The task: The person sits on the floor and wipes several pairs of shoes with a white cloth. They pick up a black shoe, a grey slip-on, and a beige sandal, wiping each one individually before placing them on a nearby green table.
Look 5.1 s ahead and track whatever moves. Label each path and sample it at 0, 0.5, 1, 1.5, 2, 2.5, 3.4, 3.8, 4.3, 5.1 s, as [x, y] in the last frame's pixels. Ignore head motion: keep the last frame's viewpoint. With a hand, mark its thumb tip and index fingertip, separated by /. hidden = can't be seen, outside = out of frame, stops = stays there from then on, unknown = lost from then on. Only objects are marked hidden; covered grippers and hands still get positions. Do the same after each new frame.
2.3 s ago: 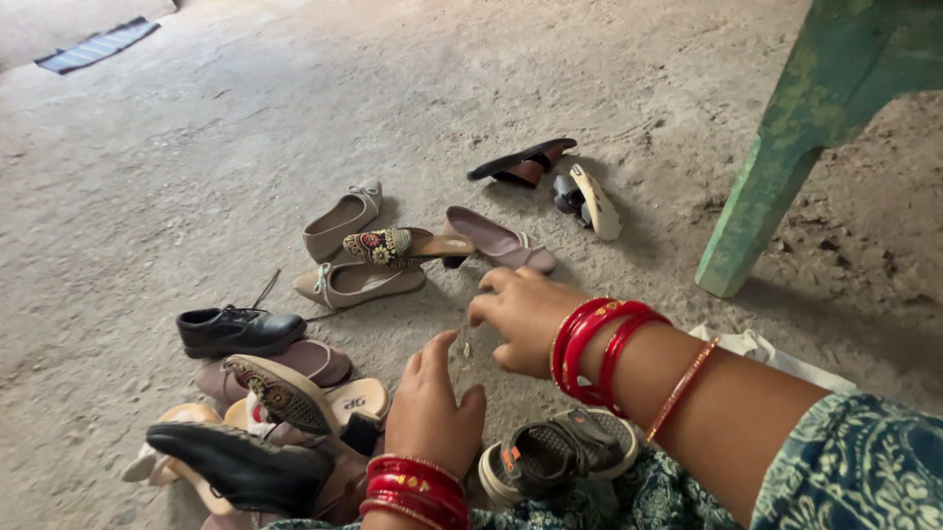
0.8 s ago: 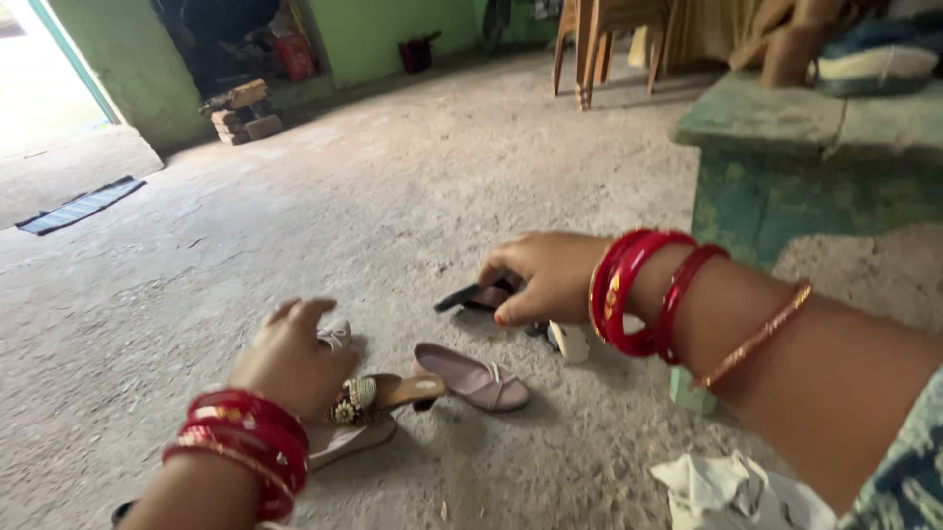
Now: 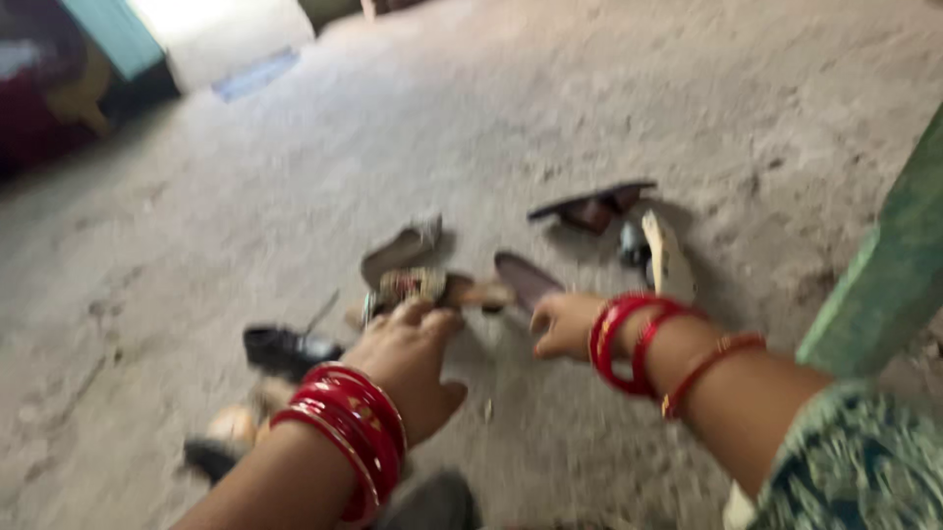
grey slip-on shoe with cream sole: hidden hidden hidden hidden outside outside [859, 416] [890, 445] [880, 520] outside
grey-strapped sandal with beige sole: outside outside outside [535, 497] [509, 470] [527, 471] [553, 472] stops
left hand: [459, 401]/[454, 321] [410, 486]/[389, 384] outside outside outside/[410, 506] outside/[426, 491] [838, 416]/[763, 405] [882, 451]/[818, 440] [875, 480]/[820, 448] outside/[804, 496]
right hand: [544, 360]/[541, 334] [549, 366]/[548, 332] outside outside outside/[457, 529] [468, 502]/[447, 461] [860, 425]/[896, 351] [935, 524]/[876, 438] outside/[913, 480] outside

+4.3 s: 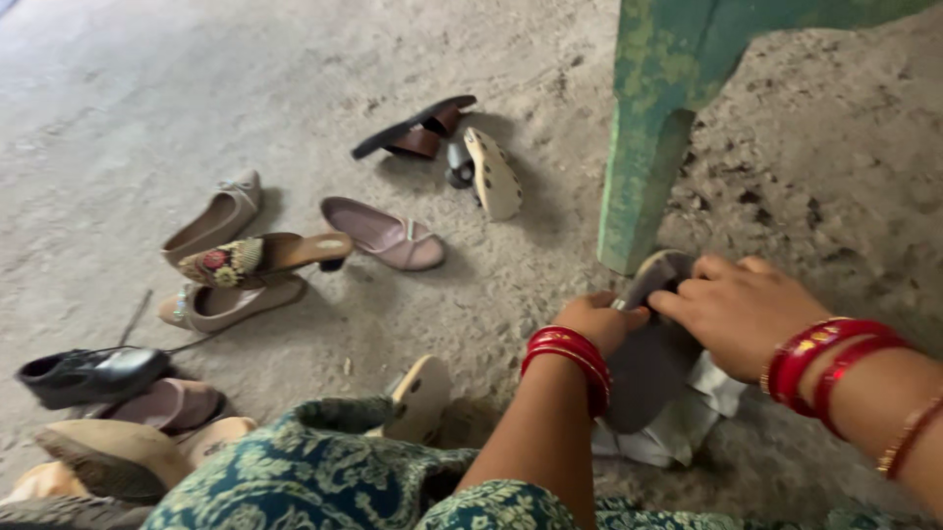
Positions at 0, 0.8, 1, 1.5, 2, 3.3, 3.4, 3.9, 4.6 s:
grey slip-on shoe with cream sole: [653, 346] [703, 338] [719, 348] [757, 317] [803, 357] hidden hidden [692, 357] [731, 343]
white cloth: [681, 420] [681, 420] [651, 384] [644, 299] [863, 226] [839, 284] [810, 281] [636, 291] [704, 311]
left hand: [646, 316]/[615, 304] [626, 383]/[616, 345] [634, 412]/[638, 364] [625, 280]/[613, 269] [827, 274]/[782, 197] [800, 348]/[759, 278] [790, 342]/[746, 274] [609, 296]/[574, 229] [695, 327]/[661, 302]
right hand: [708, 322]/[668, 307] [758, 353]/[766, 337] [772, 354]/[787, 348] [762, 318]/[775, 270] [743, 353]/[736, 300] [741, 320]/[716, 284] [740, 328]/[712, 286] [698, 405]/[649, 338] [718, 361]/[691, 328]

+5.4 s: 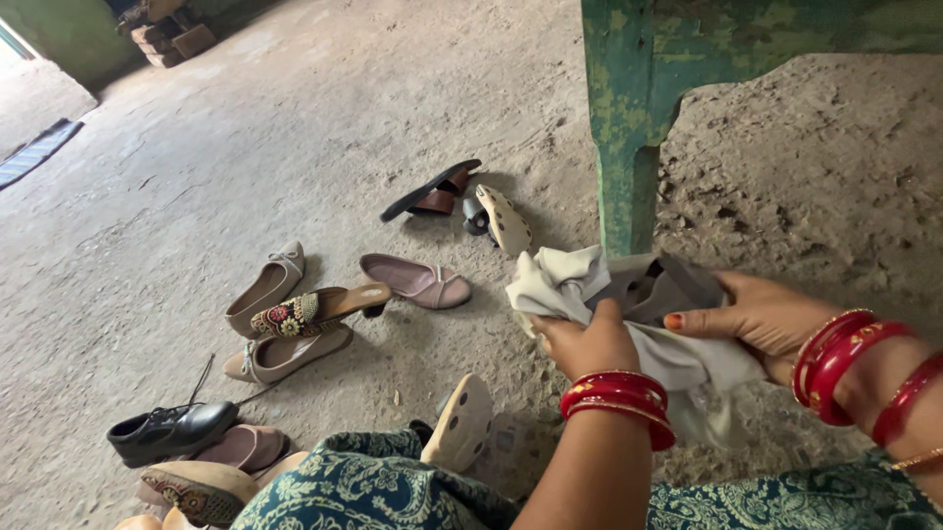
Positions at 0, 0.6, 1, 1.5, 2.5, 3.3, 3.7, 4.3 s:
grey slip-on shoe with cream sole: [660, 291] [682, 297] [696, 301] [672, 311] [718, 306] [708, 305] [693, 302] [664, 317]
white cloth: [589, 302] [690, 247] [648, 250] [628, 343] [670, 255] [628, 281] [600, 286] [576, 328]
left hand: [612, 306]/[537, 292] [729, 292]/[672, 264] [673, 277]/[640, 267] [599, 284]/[571, 262] [673, 277]/[642, 262] [629, 267]/[591, 277] [608, 281]/[583, 291] [553, 286]/[534, 290]
right hand: [676, 311]/[671, 293] [678, 324]/[678, 291] [657, 334]/[660, 299] [693, 336]/[667, 284] [723, 321]/[693, 267] [726, 324]/[703, 264] [712, 309]/[712, 257] [702, 315]/[686, 270]

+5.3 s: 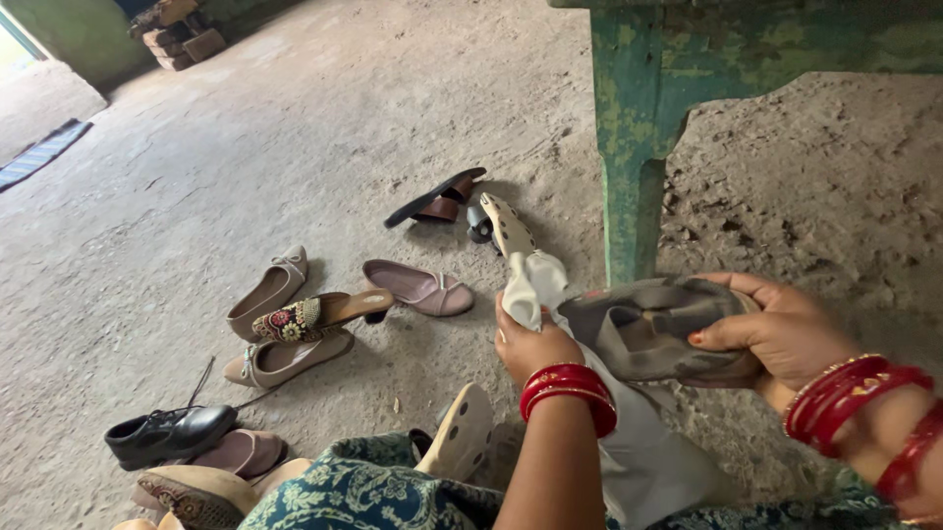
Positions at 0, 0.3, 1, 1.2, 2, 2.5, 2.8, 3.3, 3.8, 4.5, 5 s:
grey slip-on shoe with cream sole: [659, 330] [691, 296] [674, 331] [724, 322] [629, 263] [704, 317] [666, 326] [675, 315] [731, 333] [712, 309] [690, 324]
white cloth: [575, 346] [590, 277] [586, 261] [647, 248] [725, 261] [676, 271] [596, 266] [591, 272] [685, 260] [645, 289] [600, 325]
left hand: [546, 314]/[509, 302] [628, 305]/[597, 293] [575, 286]/[544, 275] [659, 294]/[632, 272] [749, 296]/[656, 271] [623, 290]/[607, 283] [587, 289]/[585, 281] [573, 305]/[541, 298] [696, 326]/[656, 261] [673, 309]/[655, 266] [569, 318]/[551, 294]
right hand: [700, 331]/[693, 288] [724, 289]/[725, 271] [703, 315]/[686, 324] [709, 305]/[686, 312] [706, 293]/[676, 299] [695, 316]/[668, 327] [694, 311]/[681, 327] [715, 316]/[703, 334] [716, 316]/[727, 303] [708, 314]/[710, 286] [730, 306]/[729, 277]

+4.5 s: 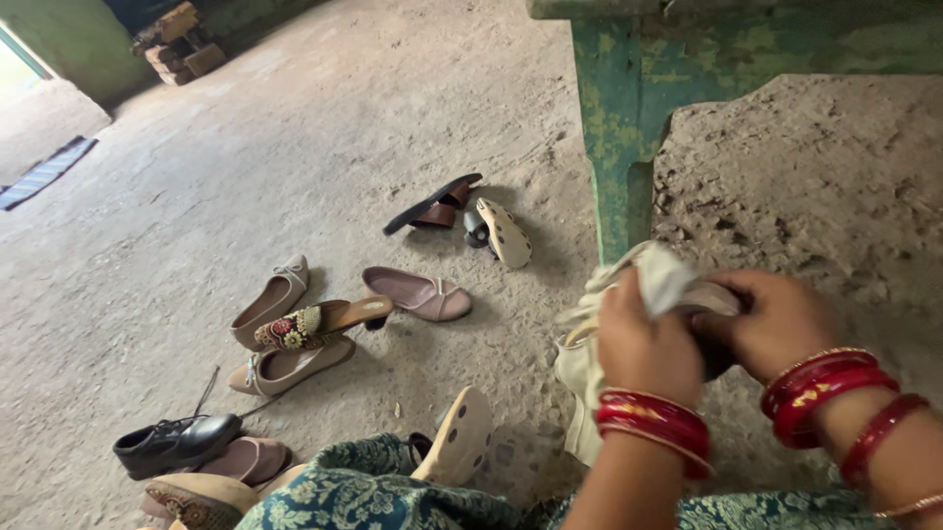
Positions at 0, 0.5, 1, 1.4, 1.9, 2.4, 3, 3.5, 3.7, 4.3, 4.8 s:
grey slip-on shoe with cream sole: [700, 312] [678, 328] [669, 333] [664, 317] [639, 325] [683, 289] [657, 316] [702, 277] [721, 261] [669, 167] outside
white cloth: [631, 294] [590, 331] [574, 303] [552, 284] [564, 336] [622, 305] [583, 308] [689, 277] [647, 293] [766, 370] hidden
left hand: [659, 314]/[641, 272] [561, 324]/[543, 300] [569, 294]/[549, 303] [595, 287]/[561, 284] [526, 287]/[504, 301] [616, 311]/[595, 319] [583, 310]/[554, 323] [712, 328]/[667, 287] [661, 332]/[602, 309] [783, 275]/[710, 179] outside
right hand: [695, 317]/[698, 290] [716, 309]/[715, 281] [694, 317]/[702, 295] [705, 304]/[696, 267] [692, 309]/[679, 278] [713, 307]/[698, 306] [679, 330]/[665, 343] [707, 291]/[691, 310] [711, 274]/[696, 294] [747, 213]/[705, 246] unknown

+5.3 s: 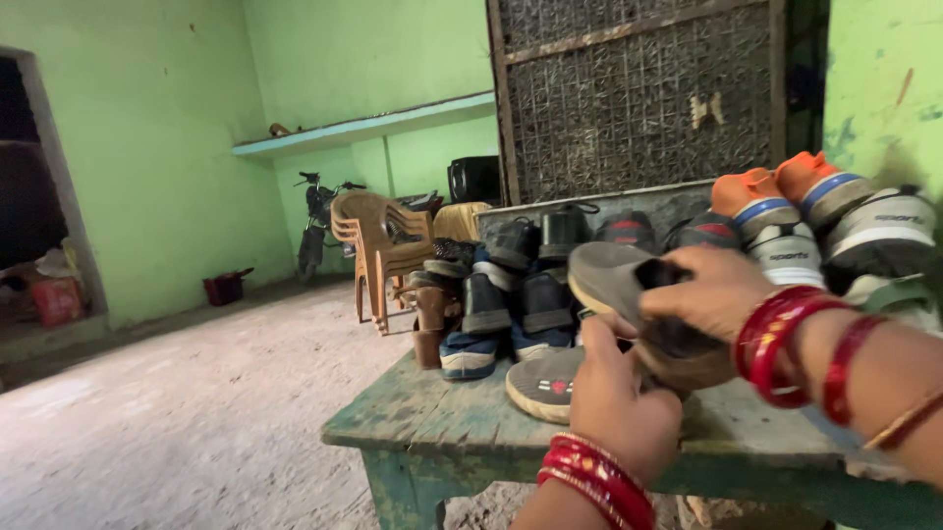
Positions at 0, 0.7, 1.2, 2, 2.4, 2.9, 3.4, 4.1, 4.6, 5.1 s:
grey slip-on shoe with cream sole: [648, 309] [698, 331] [688, 403] [677, 395] [641, 378] [711, 20] [734, 49] [658, 134] [535, 157] [493, 220]
grey slip-on shoe with cream sole: [557, 387] [585, 385] [598, 407] [586, 364] [603, 354] [633, 23] [664, 42] [591, 138] [493, 177] [470, 235]
left hand: [655, 391]/[624, 342] [683, 436]/[629, 384] [557, 342]/[563, 298] [655, 461]/[613, 373] [618, 438]/[589, 353] [636, 89]/[617, 11] [657, 108]/[636, 20] [595, 163]/[583, 113] [492, 200]/[488, 159] [460, 270]/[469, 233]
right hand: [645, 304]/[653, 284] [737, 326]/[716, 308] [706, 393]/[700, 369] [728, 498]/[689, 386] [650, 417]/[656, 369] [759, 34]/outside [766, 85]/[761, 28] [668, 159]/[672, 127] [538, 179]/[544, 163] [497, 240]/[517, 218]

